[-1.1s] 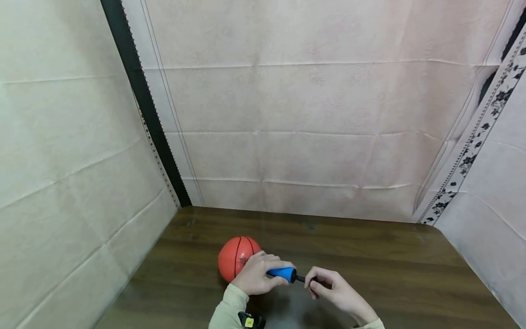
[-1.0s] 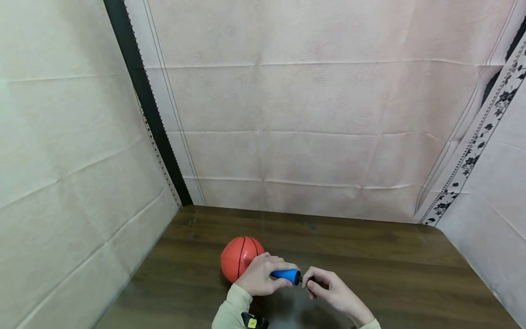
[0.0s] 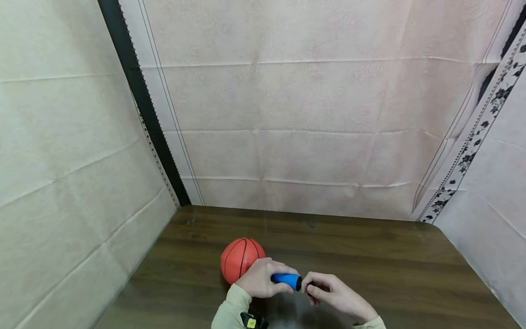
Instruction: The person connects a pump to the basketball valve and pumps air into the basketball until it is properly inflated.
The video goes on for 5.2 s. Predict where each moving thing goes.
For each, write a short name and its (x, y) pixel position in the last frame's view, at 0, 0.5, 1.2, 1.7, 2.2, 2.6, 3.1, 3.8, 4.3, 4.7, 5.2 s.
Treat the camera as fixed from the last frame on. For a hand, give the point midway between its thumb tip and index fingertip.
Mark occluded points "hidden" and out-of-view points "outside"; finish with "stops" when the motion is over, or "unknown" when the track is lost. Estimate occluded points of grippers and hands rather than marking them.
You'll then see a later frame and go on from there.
blue and black hand pump: (284, 279) (286, 276) (273, 268) (280, 272) (275, 268) (268, 265) (279, 274) (270, 268) (267, 267) (277, 273) (282, 277)
left hand: (296, 283) (296, 280) (284, 269) (292, 275) (285, 270) (280, 266) (292, 277) (281, 271) (279, 269) (290, 276) (294, 281)
right hand: (304, 290) (319, 292) (316, 280) (298, 279) (319, 283) (321, 282) (297, 282) (326, 291) (324, 288) (307, 288) (301, 289)

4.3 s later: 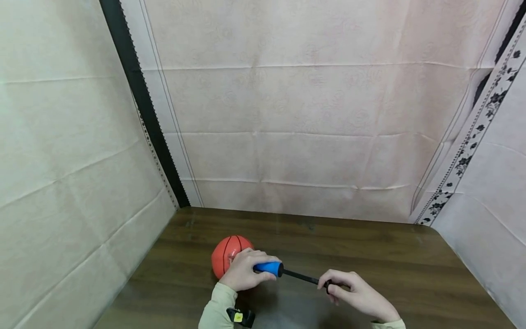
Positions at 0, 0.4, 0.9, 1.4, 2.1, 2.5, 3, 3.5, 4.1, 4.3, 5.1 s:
small orange basketball: (233, 258) (238, 259) (242, 260) (240, 261) (233, 259) (234, 259) (235, 260) (238, 261) (244, 259) (239, 259) (239, 258)
blue and black hand pump: (266, 267) (276, 273) (281, 277) (278, 275) (270, 268) (271, 268) (271, 268) (275, 269) (286, 276) (279, 270) (278, 271)
left hand: (278, 269) (288, 276) (293, 281) (289, 277) (279, 269) (281, 268) (281, 268) (286, 270) (296, 279) (288, 273) (289, 273)
right hand: (322, 287) (306, 287) (299, 289) (320, 290) (327, 287) (330, 286) (330, 286) (319, 279) (309, 284) (325, 283) (312, 281)

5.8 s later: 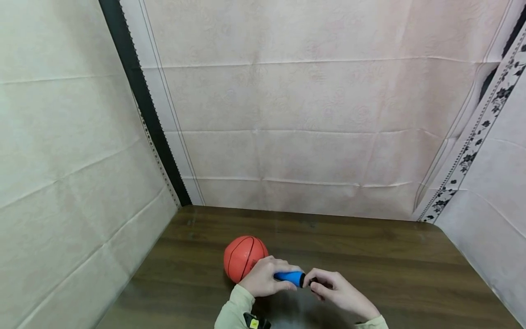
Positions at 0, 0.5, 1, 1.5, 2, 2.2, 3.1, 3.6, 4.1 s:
blue and black hand pump: (287, 277) (290, 281) (289, 277) (281, 267) (290, 273) (287, 270) (284, 264) (290, 271) (284, 265)
left hand: (299, 280) (300, 285) (299, 282) (292, 270) (301, 276) (297, 274) (295, 266) (301, 274) (293, 267)
right hand: (307, 285) (312, 295) (332, 296) (326, 280) (309, 281) (319, 284) (311, 270) (307, 278) (329, 275)

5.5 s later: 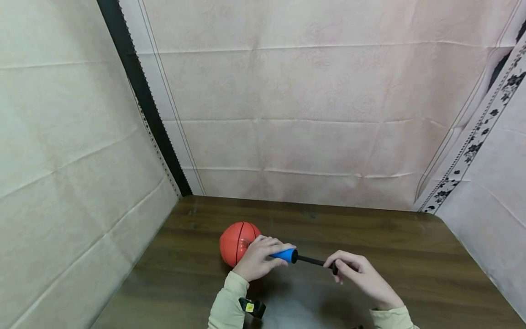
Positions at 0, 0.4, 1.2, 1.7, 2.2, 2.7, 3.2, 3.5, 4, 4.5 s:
blue and black hand pump: (280, 254) (278, 252) (288, 260) (292, 262) (289, 265) (281, 257) (279, 255) (285, 258) (289, 264) (277, 254)
left hand: (290, 256) (287, 254) (299, 262) (303, 266) (300, 268) (290, 259) (289, 257) (295, 259) (298, 267) (287, 255)
right hand: (328, 265) (336, 267) (316, 268) (309, 268) (308, 276) (330, 270) (334, 269) (315, 266) (309, 272) (335, 265)

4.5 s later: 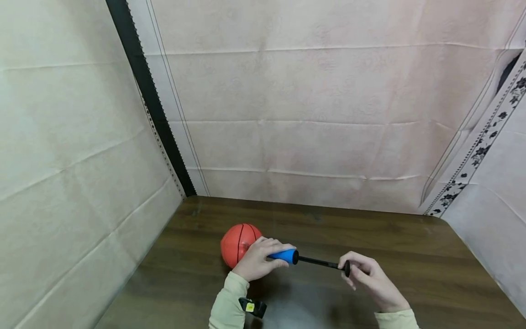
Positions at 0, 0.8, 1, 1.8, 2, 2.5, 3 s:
small orange basketball: (242, 246) (246, 245) (250, 246) (261, 250) (262, 249) (262, 250) (255, 246)
blue and black hand pump: (281, 255) (289, 257) (295, 257) (308, 265) (309, 266) (311, 272) (379, 276)
left hand: (291, 256) (299, 259) (304, 259) (270, 247) (270, 246) (270, 246) (259, 238)
right hand: (340, 268) (308, 259) (303, 260) (314, 269) (313, 272) (317, 280) (383, 281)

